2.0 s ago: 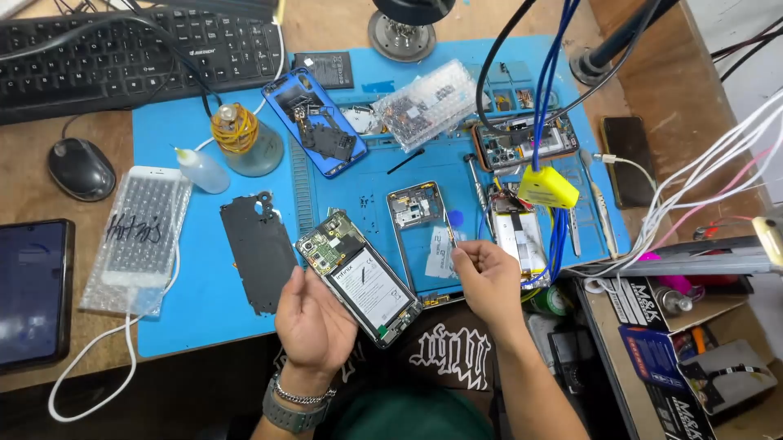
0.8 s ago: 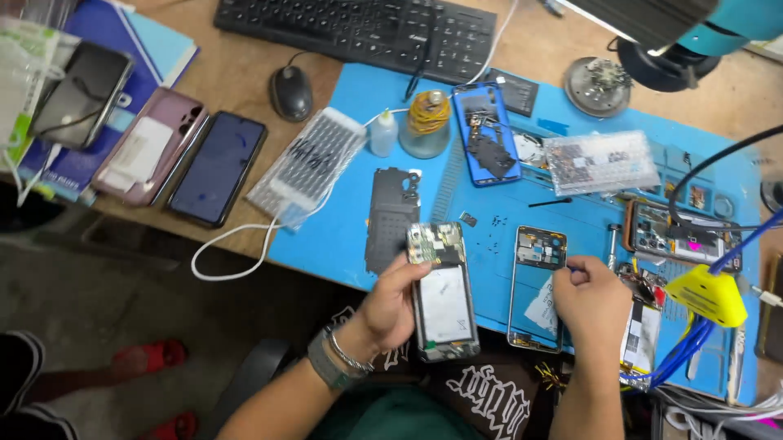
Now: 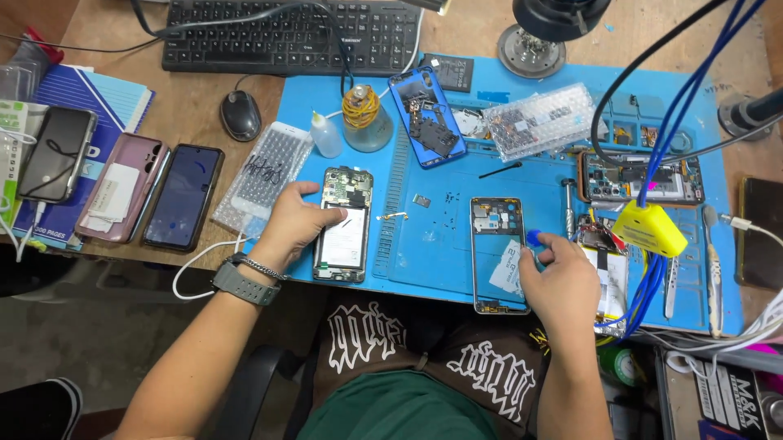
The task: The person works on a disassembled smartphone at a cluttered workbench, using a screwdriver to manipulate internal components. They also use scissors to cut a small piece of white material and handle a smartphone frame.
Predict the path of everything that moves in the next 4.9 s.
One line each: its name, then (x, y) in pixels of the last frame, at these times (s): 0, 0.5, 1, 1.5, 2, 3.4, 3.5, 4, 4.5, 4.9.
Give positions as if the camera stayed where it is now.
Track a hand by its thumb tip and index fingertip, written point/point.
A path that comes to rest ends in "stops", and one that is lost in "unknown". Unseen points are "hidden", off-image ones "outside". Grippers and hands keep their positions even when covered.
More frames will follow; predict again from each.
hollow smartphone frame: (499, 255) (497, 255) (510, 261) (495, 275) (485, 275) (476, 272) (477, 273) (471, 276) stops
left hand: (345, 215)/(313, 188) (333, 211)/(299, 191) (486, 249)/(504, 234) (494, 236)/(502, 226) (430, 205)/(438, 193) (456, 270)/(454, 269) (457, 272)/(454, 271) (455, 246)/(462, 235) (457, 245)/(458, 245) (469, 252)/(472, 253)
right hand: (526, 254)/(539, 241) (521, 282)/(535, 267) (539, 281)/(537, 276) (538, 261)/(526, 258) (526, 262)/(517, 259) (478, 285)/(477, 277) (477, 283)/(476, 278) (486, 256)/(485, 258) stops

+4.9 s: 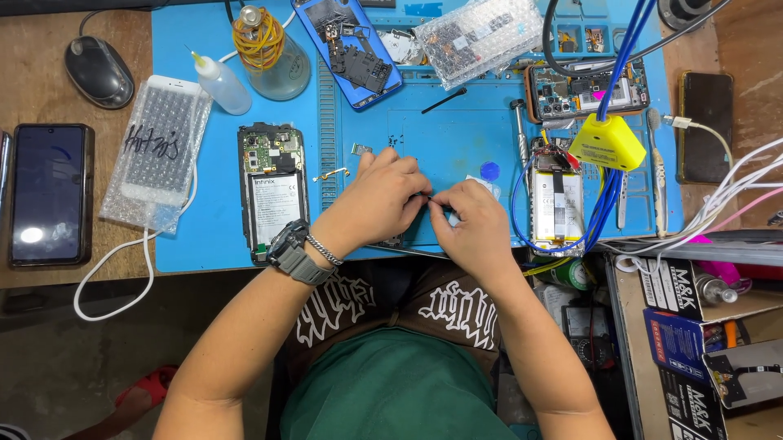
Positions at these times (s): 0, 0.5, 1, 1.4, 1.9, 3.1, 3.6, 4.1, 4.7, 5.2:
left hand: (418, 199)/(422, 200) (423, 197)/(417, 203) (424, 197)/(419, 199) (425, 197)/(421, 199) (421, 195)/(419, 201) (426, 200)/(422, 200) (400, 194)/(398, 192) (409, 195)/(397, 197) (345, 198)/(350, 202) unknown
right hand: (435, 200)/(436, 204) (449, 203)/(446, 198) (442, 200)/(443, 197) (445, 199)/(444, 199) (450, 206)/(447, 193) (450, 205)/(447, 193) (450, 205)/(446, 192) (450, 206)/(446, 193) (444, 204)/(442, 194) outside

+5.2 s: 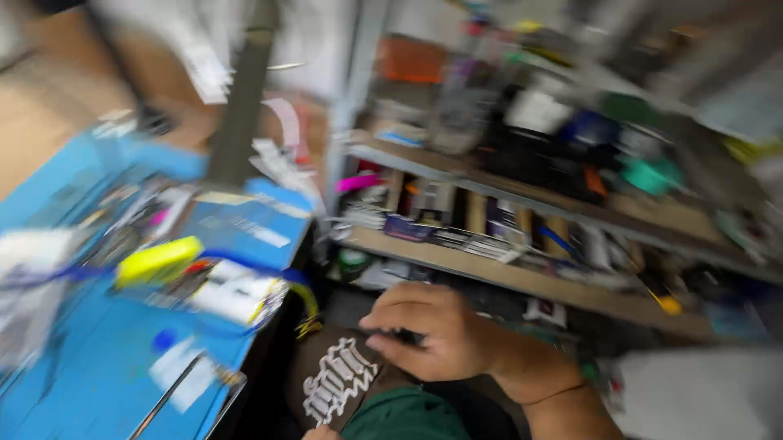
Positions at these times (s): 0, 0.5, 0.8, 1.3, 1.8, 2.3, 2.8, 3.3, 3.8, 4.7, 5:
right hand: (372, 340)/(364, 323) outside outside outside/(378, 388) (328, 425)/(299, 433) outside outside outside outside outside outside

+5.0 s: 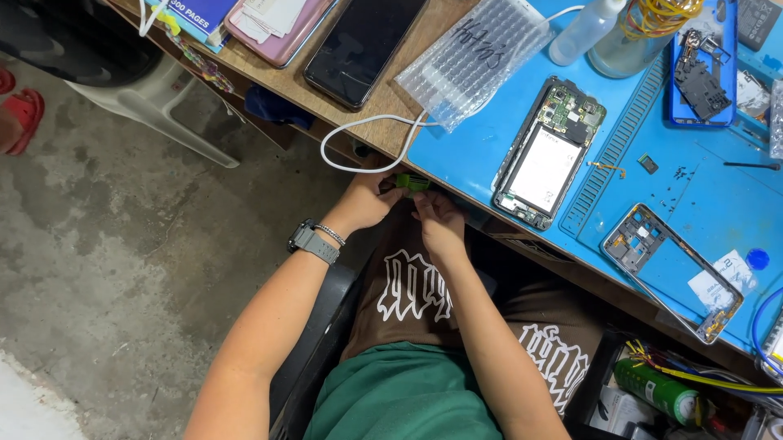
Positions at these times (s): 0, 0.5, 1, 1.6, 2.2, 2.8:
small piece of clear tape: hidden hidden hidden hidden (411, 202) (441, 243)
left hand: (408, 188)/(406, 174) (403, 188)/(404, 172) (405, 190)/(404, 170) (412, 181)/(409, 180) (408, 185)/(402, 170) (410, 214)/(410, 210)
right hand: (417, 192)/(414, 198) (423, 198)/(418, 197) (414, 193)/(413, 195) (411, 190)/(408, 192) (408, 203)/(403, 203) (442, 252)/(442, 258)

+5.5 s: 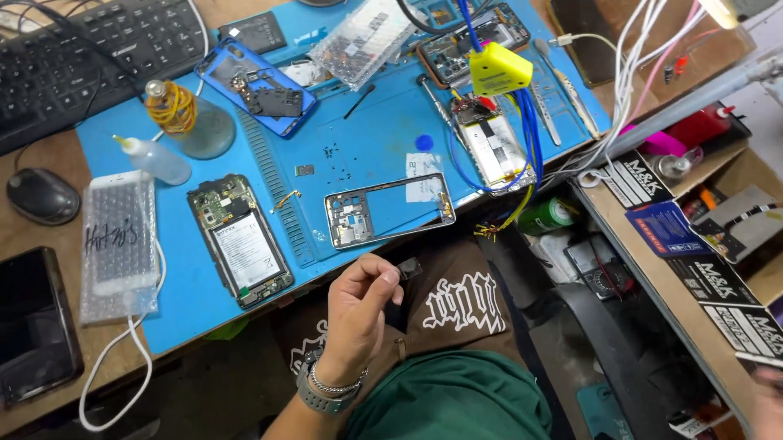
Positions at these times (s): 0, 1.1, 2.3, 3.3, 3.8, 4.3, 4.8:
black-handled scissors: hidden (386, 351) (375, 354) (388, 349) (388, 356) (354, 376) (362, 371)
small piece of clear tape: (409, 268) (331, 337) (292, 356) (110, 411) (149, 427) (290, 366) (296, 365)
left hand: (392, 270)/(395, 283) (317, 338)/(327, 330) (267, 368)/(271, 360) (182, 387)/(124, 412) (209, 393)/(167, 426) (284, 385)/(290, 378) (287, 376)/(296, 369)
right hand: (720, 366)/(741, 355) (390, 402)/(375, 354) (373, 404)/(369, 331) (402, 408)/(378, 337) (401, 415)/(378, 344) (374, 429)/(343, 368) (374, 421)/(356, 374)

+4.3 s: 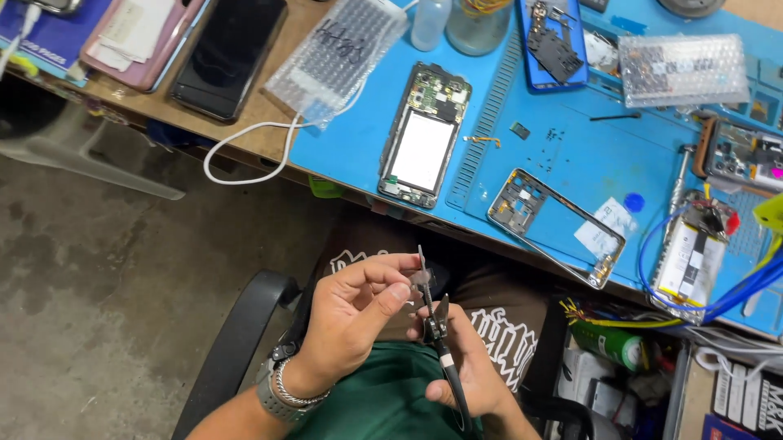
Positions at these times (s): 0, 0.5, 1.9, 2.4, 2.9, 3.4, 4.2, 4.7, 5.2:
left hand: (402, 289)/(407, 287) (407, 284)/(414, 285) (406, 276)/(415, 274) (405, 278)/(414, 275) (406, 279)/(414, 276) (408, 279)/(418, 276) stops
right hand: (433, 389)/(421, 312) (421, 377)/(421, 324) (417, 375)/(420, 325) (417, 376)/(422, 322) (418, 375)/(422, 324) (420, 376)/(423, 326) (419, 374)/(424, 324) stops

